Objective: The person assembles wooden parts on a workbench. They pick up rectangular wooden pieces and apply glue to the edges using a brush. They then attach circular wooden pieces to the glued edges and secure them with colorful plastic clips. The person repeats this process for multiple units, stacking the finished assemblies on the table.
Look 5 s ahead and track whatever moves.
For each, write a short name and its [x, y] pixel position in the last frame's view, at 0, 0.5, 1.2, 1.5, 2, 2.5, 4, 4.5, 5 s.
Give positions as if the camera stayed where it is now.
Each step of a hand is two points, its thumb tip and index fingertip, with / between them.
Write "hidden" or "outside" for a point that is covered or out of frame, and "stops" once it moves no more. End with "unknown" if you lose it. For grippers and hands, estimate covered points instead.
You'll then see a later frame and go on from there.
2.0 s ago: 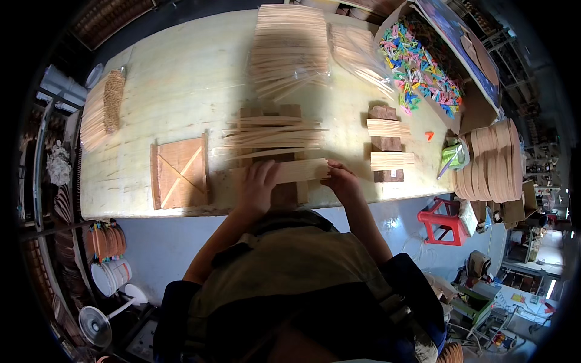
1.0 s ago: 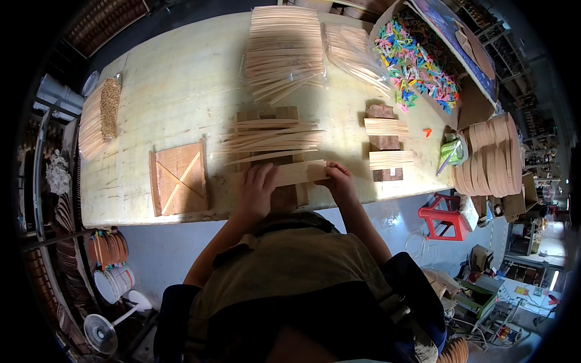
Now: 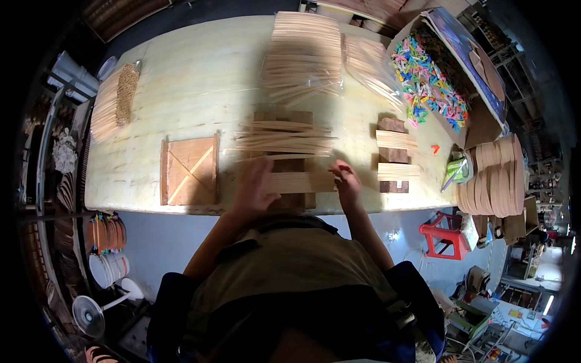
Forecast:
left hand: [274, 189]/[272, 161] [218, 168]/[226, 155] [271, 157]/[276, 153] [278, 160]/[276, 152] [286, 200]/[287, 173] [272, 165]/[278, 159] [288, 205]/[290, 177] [282, 174]/[283, 157] [272, 160]/[277, 157]
right hand: [345, 170]/[337, 163] [341, 158]/[333, 150] [323, 146]/[321, 147] [325, 152]/[322, 159] [325, 172]/[322, 175] [325, 151]/[320, 157] [325, 172]/[320, 174] [324, 157]/[320, 161] [325, 150]/[322, 153]

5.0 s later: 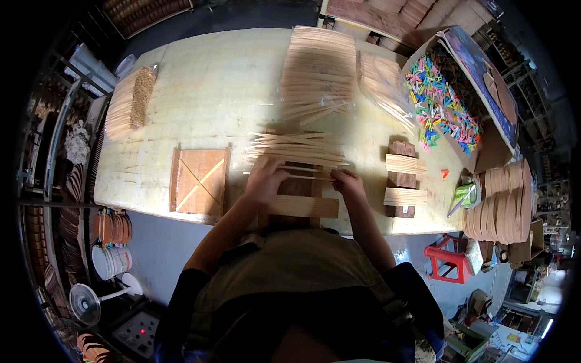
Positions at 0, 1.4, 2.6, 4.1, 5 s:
left hand: [281, 178]/[286, 174] [282, 177]/[286, 174] [281, 176]/[290, 168] [282, 175]/[290, 165] [284, 173]/[291, 159]
right hand: [334, 170]/[332, 173] [336, 171]/[333, 171] [336, 165]/[335, 168] [335, 159]/[332, 161] [330, 157]/[328, 160]

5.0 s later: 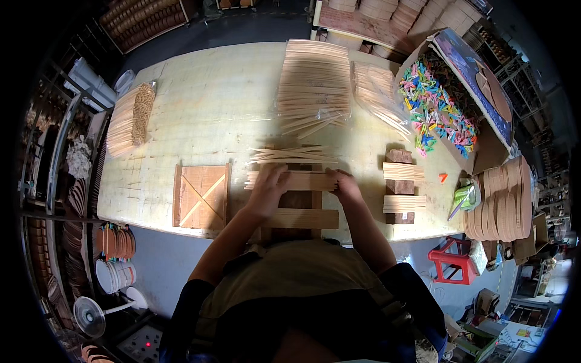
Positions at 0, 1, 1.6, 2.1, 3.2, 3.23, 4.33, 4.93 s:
bunch of loose wooden strips: [291, 154] [291, 154] [291, 154] [291, 154] [291, 154] [291, 154] [302, 128] [304, 132]
left hand: [285, 187]/[291, 173] [284, 190]/[293, 170] [283, 190]/[294, 169] [283, 191]/[294, 170] [283, 191]/[293, 173] [283, 191]/[293, 174] [287, 190]/[295, 171] [281, 179]/[279, 151]
right hand: [329, 169]/[328, 172] [338, 179]/[332, 173] [338, 188]/[332, 179] [339, 184]/[336, 178] [332, 166]/[330, 168] [332, 165]/[331, 167] [302, 133]/[308, 107] [486, 277]/[454, 278]

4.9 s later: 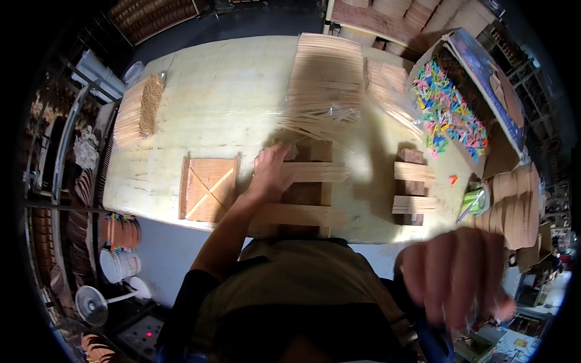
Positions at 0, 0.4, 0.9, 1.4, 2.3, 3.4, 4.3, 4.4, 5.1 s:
bundle of thin wooden strips: [297, 215] [297, 215] [297, 215] [297, 215] [297, 215] [307, 214] [297, 203] [308, 192] [370, 196]
purple toothbrush for glue: [468, 210] [468, 210] [468, 210] hidden hidden hidden [460, 204] [460, 202] [467, 195]
left hand: [288, 175]/[287, 147] [267, 172]/[264, 154] [246, 163]/[248, 155] [234, 157]/[248, 149] [236, 189]/[252, 175] [300, 226]/[304, 204] [289, 217]/[294, 199] [299, 215]/[304, 196] [378, 214]/[365, 192]
right hand: [495, 289]/[465, 290] [524, 323]/[491, 355] [524, 321]/outside [404, 141]/[384, 128] [372, 201]/[358, 185] [310, 232]/[334, 207] [452, 207]/[464, 211] [453, 205]/[464, 209] [465, 207]/[468, 207]

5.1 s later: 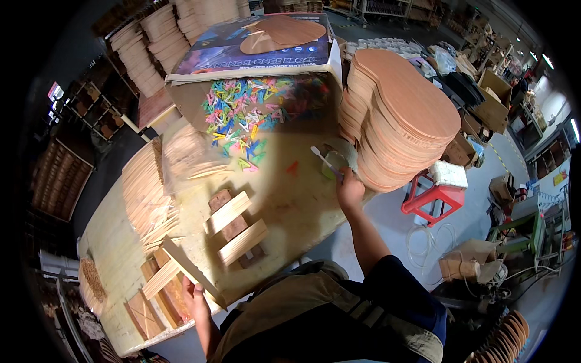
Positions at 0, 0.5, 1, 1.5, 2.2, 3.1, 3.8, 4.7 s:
bundle of thin wooden strips: [192, 270] [209, 248] [260, 227] [266, 229] [272, 218] [280, 215] [277, 222] [269, 223]
purple toothbrush for glue: [329, 164] [308, 181] [340, 185] [332, 171] [341, 188] [318, 212] [318, 184] [310, 200]
left hand: [197, 284]/[190, 269] [209, 261]/[210, 244] [248, 234]/[258, 225] [251, 232]/[266, 230] [259, 211]/[281, 214] [268, 204]/[295, 210] [265, 215]/[291, 219] [255, 218]/[282, 222]
right hand: [339, 175]/[343, 173] [324, 187]/[327, 185] [353, 192]/[359, 190] [338, 179]/[344, 179] [345, 183]/[346, 191] [327, 216]/[328, 209] [326, 200]/[328, 195] [327, 200]/[327, 201]

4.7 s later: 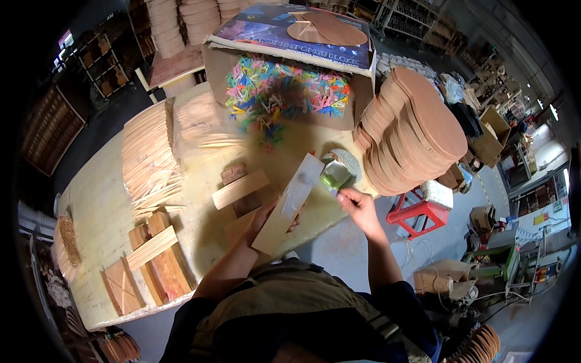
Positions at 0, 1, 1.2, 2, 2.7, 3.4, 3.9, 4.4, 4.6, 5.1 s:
bundle of thin wooden strips: [289, 203] [280, 202] [286, 200] [280, 199] [269, 196] [278, 197] [278, 199] [276, 203] [269, 203] [266, 199]
purple toothbrush for glue: [329, 188] [353, 182] [325, 193] [327, 179] [288, 233] [319, 177] [326, 178] [342, 162] [349, 176] [353, 183]
left hand: [277, 195]/[302, 204] [272, 191]/[294, 198] [277, 186]/[300, 193] [271, 186]/[296, 195] [259, 184]/[287, 190] [267, 187]/[293, 194] [267, 190]/[292, 198] [265, 196]/[289, 204] [259, 194]/[282, 199] [258, 190]/[279, 194]
right hand: [346, 191]/[344, 192] [357, 178]/[356, 186] [341, 202]/[340, 204] [337, 199]/[338, 194] [312, 229]/[312, 224] [326, 196]/[324, 192] [325, 190]/[326, 186] [352, 176]/[353, 177] [354, 183]/[360, 183] [355, 181]/[356, 185]

